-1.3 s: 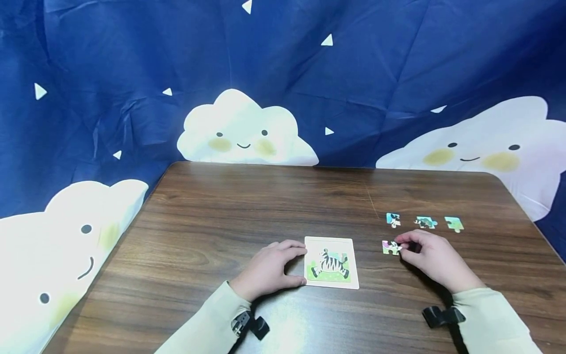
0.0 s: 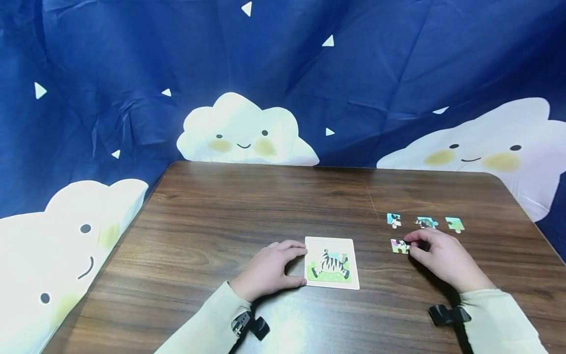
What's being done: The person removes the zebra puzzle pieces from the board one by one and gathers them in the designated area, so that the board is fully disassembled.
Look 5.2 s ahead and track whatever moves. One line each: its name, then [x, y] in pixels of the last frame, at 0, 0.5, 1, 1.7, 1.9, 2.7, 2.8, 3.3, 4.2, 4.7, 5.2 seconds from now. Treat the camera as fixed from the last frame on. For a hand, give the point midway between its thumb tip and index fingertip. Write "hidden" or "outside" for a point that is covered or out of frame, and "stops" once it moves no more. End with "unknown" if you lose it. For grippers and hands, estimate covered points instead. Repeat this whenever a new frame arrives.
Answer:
right hand: [413, 244] [392, 246] [363, 255] [340, 260] [338, 260] [340, 262] [341, 261] [343, 257] stops

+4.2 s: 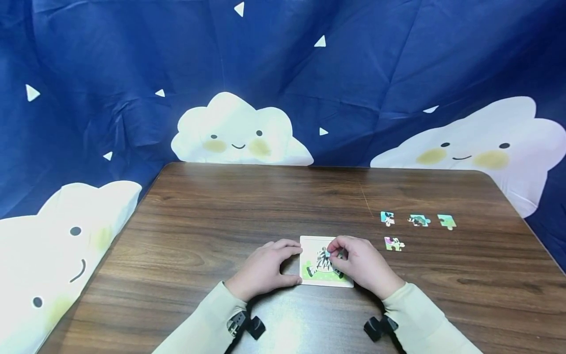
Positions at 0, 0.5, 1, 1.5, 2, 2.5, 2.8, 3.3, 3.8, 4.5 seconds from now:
black and white striped puzzle piece: [325, 258] [324, 257] [322, 258] [323, 257] [331, 255] [349, 253] [371, 251] [399, 249] [414, 246] [424, 244]
right hand: [337, 256] [336, 255] [335, 254] [335, 253] [343, 252] [362, 248] [382, 246] [410, 245] [425, 243] [433, 237]

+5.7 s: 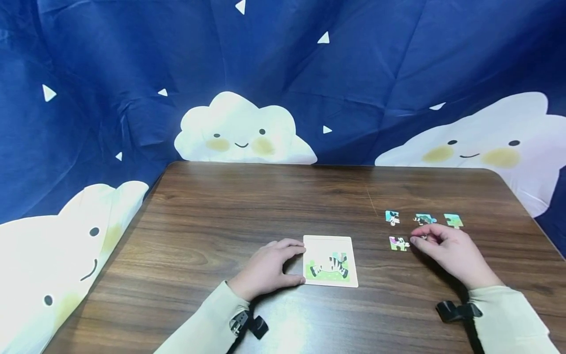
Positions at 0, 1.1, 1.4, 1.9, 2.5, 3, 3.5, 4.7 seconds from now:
teal and green zebra tail puzzle piece: [340, 258] [340, 258] [339, 257] [339, 257] [339, 255] [351, 257] [379, 254] [454, 242]
right hand: [419, 237] [349, 259] [350, 261] [351, 259] [353, 255] [363, 252] [392, 247] [467, 236]

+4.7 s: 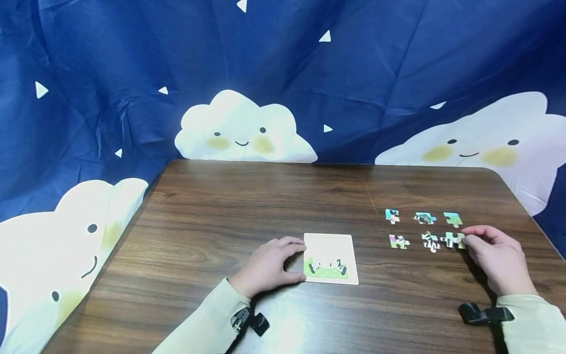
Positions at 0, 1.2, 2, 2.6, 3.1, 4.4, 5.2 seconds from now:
right hand: [467, 234] [468, 236] [455, 229] [408, 234] [368, 247] [322, 274] [322, 270]

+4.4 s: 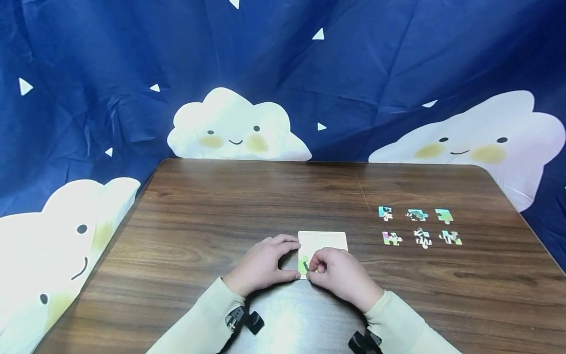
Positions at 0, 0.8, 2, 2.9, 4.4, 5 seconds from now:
green corner puzzle piece with hoof: [306, 265] [307, 266] [330, 257] [375, 263] [394, 264] [394, 264]
right hand: [316, 271] [316, 268] [341, 254] [387, 259] [404, 254] [372, 256]

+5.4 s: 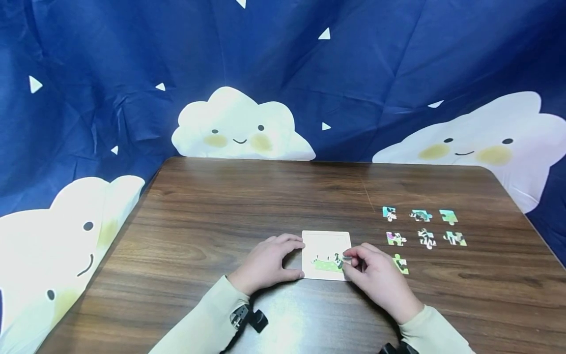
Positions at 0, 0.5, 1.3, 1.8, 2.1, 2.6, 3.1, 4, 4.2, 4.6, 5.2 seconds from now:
green edge puzzle piece with zebra legs: [325, 264] [325, 264] [323, 264] [322, 262] [343, 260] [383, 262] [409, 265] [432, 263] [432, 264] [433, 265] hidden
right hand: [352, 261] [333, 263] [332, 264] [337, 259] [359, 257] [398, 261] [425, 259] [446, 260] [445, 260] [446, 258] [412, 252]

